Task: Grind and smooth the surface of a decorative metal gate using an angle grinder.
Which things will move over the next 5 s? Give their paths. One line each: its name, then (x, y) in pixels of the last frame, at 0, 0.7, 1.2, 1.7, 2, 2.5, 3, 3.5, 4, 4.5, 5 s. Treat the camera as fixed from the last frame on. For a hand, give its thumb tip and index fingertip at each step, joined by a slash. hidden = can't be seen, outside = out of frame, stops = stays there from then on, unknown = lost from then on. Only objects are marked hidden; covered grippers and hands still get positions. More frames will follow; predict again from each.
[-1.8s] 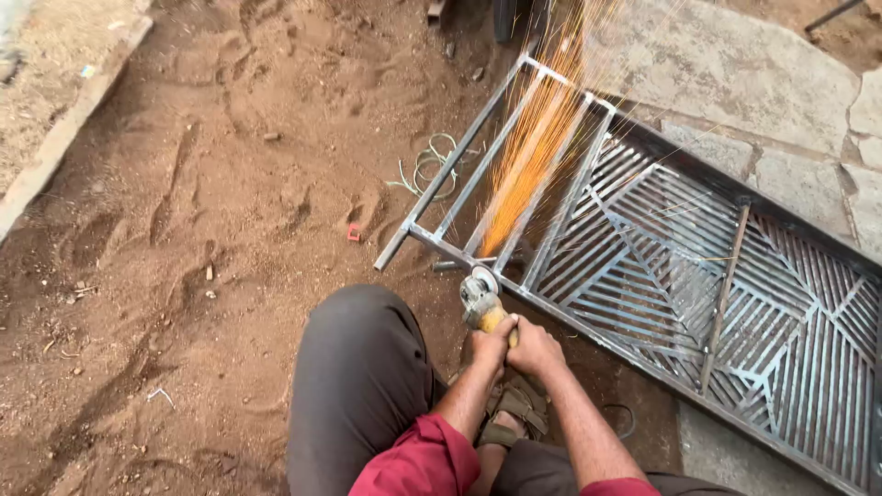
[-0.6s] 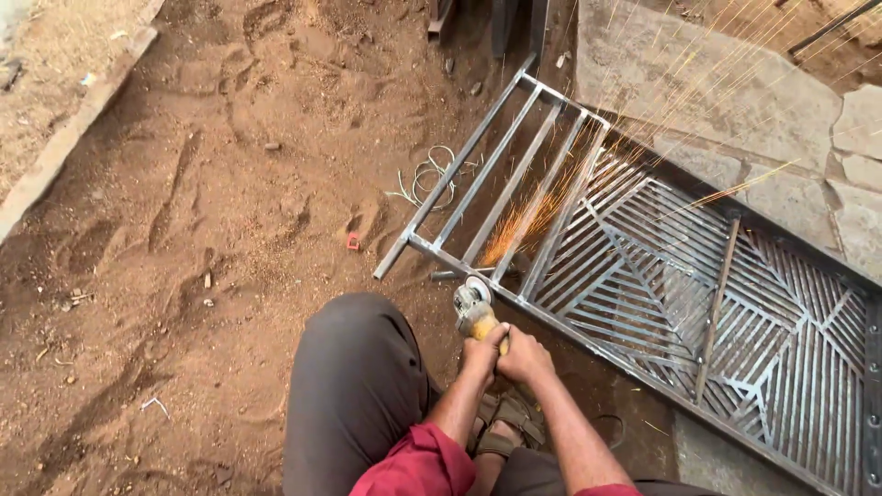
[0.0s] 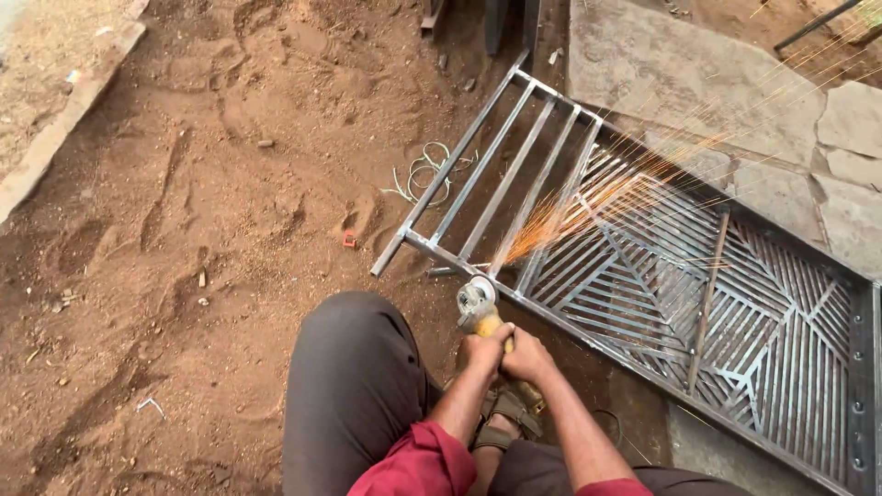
yellow angle grinder: (491, 328) (490, 326) (486, 330) (488, 336) (485, 335) (488, 338) (502, 337) (632, 441) (615, 420) stops
left hand: (511, 326)/(492, 343) (512, 326)/(492, 338) (509, 330)/(490, 341) (510, 336)/(488, 352) (506, 334)/(495, 345) (507, 335)/(501, 345) (521, 339)/(510, 339) (656, 453)/(633, 430) (634, 436)/(613, 414) (627, 432)/(596, 406) (633, 432)/(602, 404)
right hand: (494, 355)/(506, 336) (494, 355)/(503, 337) (493, 356)/(504, 337) (494, 362)/(503, 346) (491, 362)/(504, 343) (495, 367)/(509, 348) (505, 369)/(519, 350) (631, 470)/(653, 452) (610, 436)/(631, 421) (606, 433)/(621, 415) (609, 431)/(628, 414)

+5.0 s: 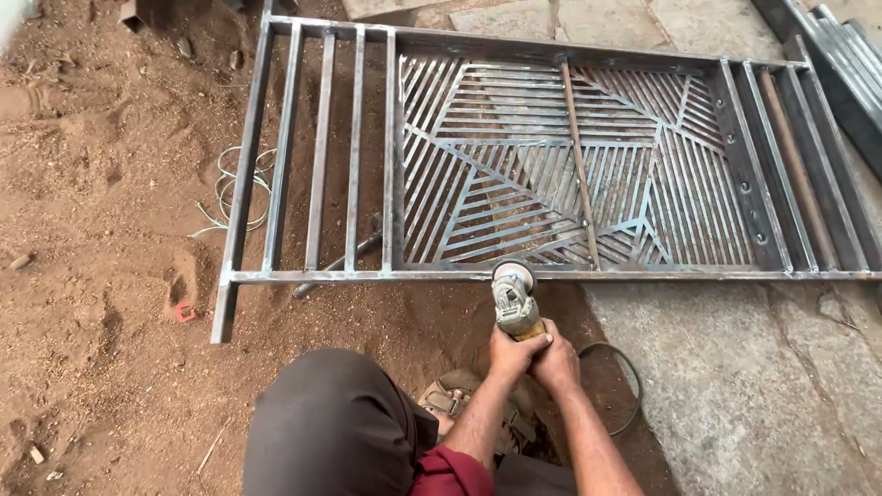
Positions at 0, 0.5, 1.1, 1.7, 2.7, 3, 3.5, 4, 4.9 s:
yellow angle grinder: (528, 329) (523, 335) (519, 332) (518, 335) (512, 332) (513, 331) (515, 326) (518, 326) (490, 312)
left hand: (546, 337)/(515, 318) (542, 340)/(509, 322) (539, 336)/(510, 320) (535, 339)/(508, 323) (531, 336)/(505, 324) (532, 335)/(507, 321) (532, 330)/(507, 318) (538, 331)/(496, 321) (508, 319)/(474, 310)
right hand: (524, 347)/(539, 319) (520, 346)/(531, 322) (518, 347)/(528, 321) (515, 350)/(526, 323) (517, 346)/(522, 321) (517, 341)/(523, 318) (512, 347)/(522, 319) (512, 341)/(521, 322) (480, 329)/(490, 319)

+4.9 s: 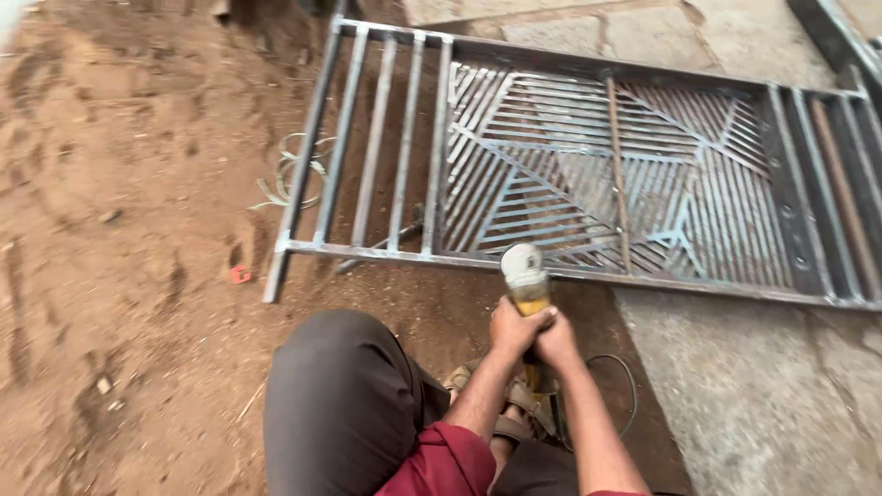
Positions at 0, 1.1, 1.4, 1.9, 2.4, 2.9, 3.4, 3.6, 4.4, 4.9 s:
yellow angle grinder: (532, 306) (478, 335) (422, 322) (418, 321) (421, 324) (416, 324) (470, 335) (454, 331) stops
left hand: (552, 310)/(516, 304) (485, 321)/(463, 316) (431, 309)/(403, 328) (428, 308)/(409, 319) (425, 307)/(417, 303) (419, 309)/(422, 310) (477, 322)/(474, 319) (460, 319)/(454, 313) (458, 319)/(459, 318) (460, 319)/(461, 320)
right hand: (522, 322)/(529, 314) (484, 370)/(493, 327) (432, 358)/(433, 323) (421, 354)/(429, 320) (427, 354)/(437, 314) (433, 359)/(435, 317) (478, 376)/(488, 330) (470, 370)/(474, 329) stops

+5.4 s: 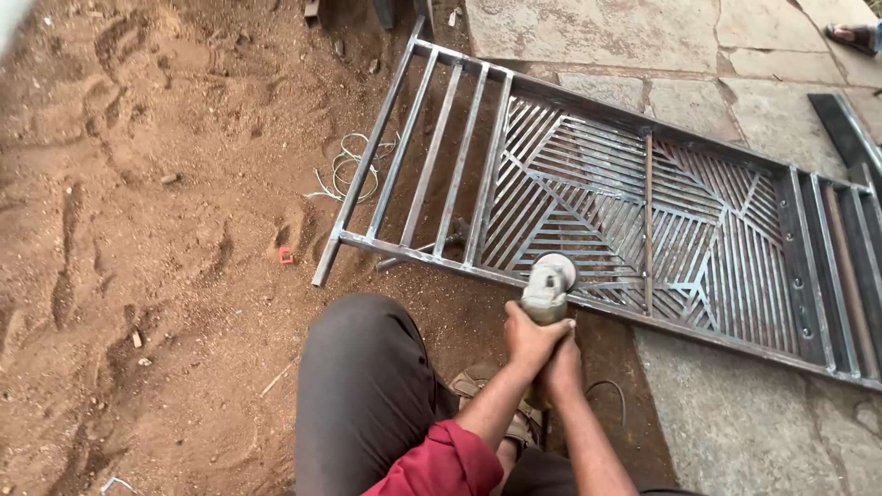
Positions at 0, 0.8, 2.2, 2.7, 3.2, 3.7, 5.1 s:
yellow angle grinder: (546, 317) (604, 296) (800, 348) (697, 311) (663, 304) (651, 300) (624, 290)
left hand: (570, 323)/(523, 309) (541, 355)/(554, 319) (716, 399)/(681, 360) (656, 363)/(639, 358) (582, 315)/(592, 279) (558, 252)/(548, 216) (494, 258)/(481, 225)
right hand: (550, 329)/(554, 328) (584, 300)/(592, 286) (766, 342)/(786, 327) (680, 307)/(700, 295) (646, 313)/(674, 292) (633, 312)/(661, 292) (610, 300)/(631, 277)

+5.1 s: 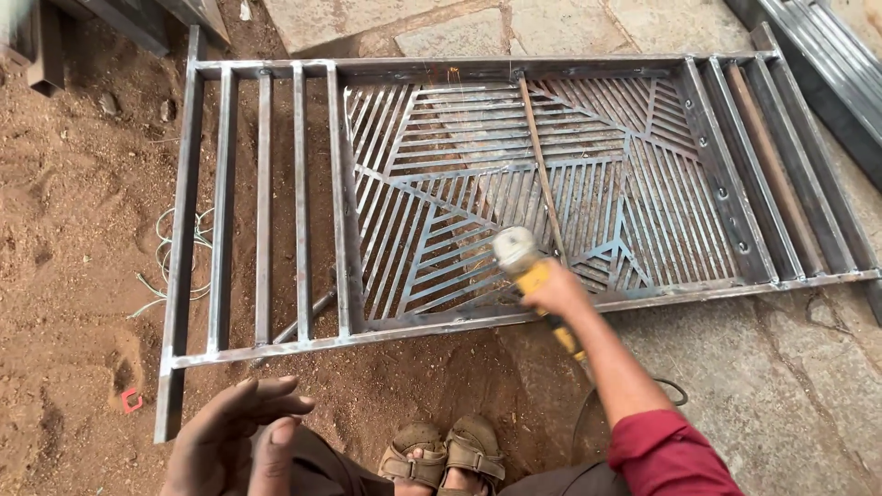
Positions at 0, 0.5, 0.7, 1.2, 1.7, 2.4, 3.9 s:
yellow angle grinder: (537, 285) (479, 290) (517, 272) (443, 285) (492, 256) (449, 271) (464, 245)
left hand: (282, 422)/(248, 384) (299, 423)/(266, 382) (269, 426)/(234, 390) (281, 408)/(246, 369) (246, 408)/(216, 370) (241, 445)/(204, 405) (239, 446)/(199, 405)
right hand: (525, 303)/(542, 267) (476, 313)/(489, 276) (506, 291)/(526, 258) (438, 308)/(453, 272) (481, 278)/(501, 239) (453, 294)/(450, 253) (459, 263)/(469, 228)

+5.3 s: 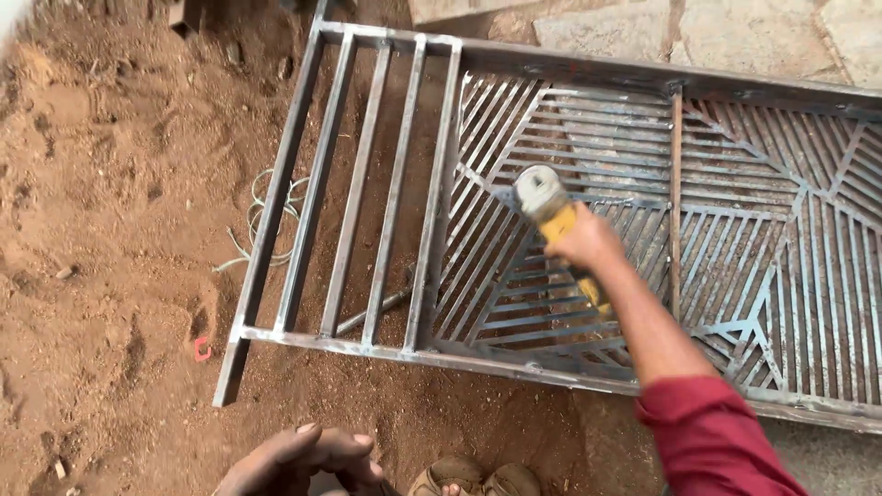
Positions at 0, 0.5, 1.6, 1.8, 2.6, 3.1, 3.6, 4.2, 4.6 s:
yellow angle grinder: (562, 231) (548, 240) (506, 253) (521, 219) (503, 252) (504, 267) (666, 365) outside outside
left hand: (300, 476)/(330, 436) (312, 435)/(368, 457) (307, 441)/(367, 455) (313, 448)/(368, 466) (305, 427)/(367, 446) (335, 485)/(320, 424) outside/(604, 463) outside outside
right hand: (549, 255)/(569, 214) (536, 265)/(556, 226) (498, 275)/(511, 231) (508, 245)/(530, 209) (496, 277)/(511, 235) (499, 291)/(514, 246) (645, 387)/(636, 352) outside outside

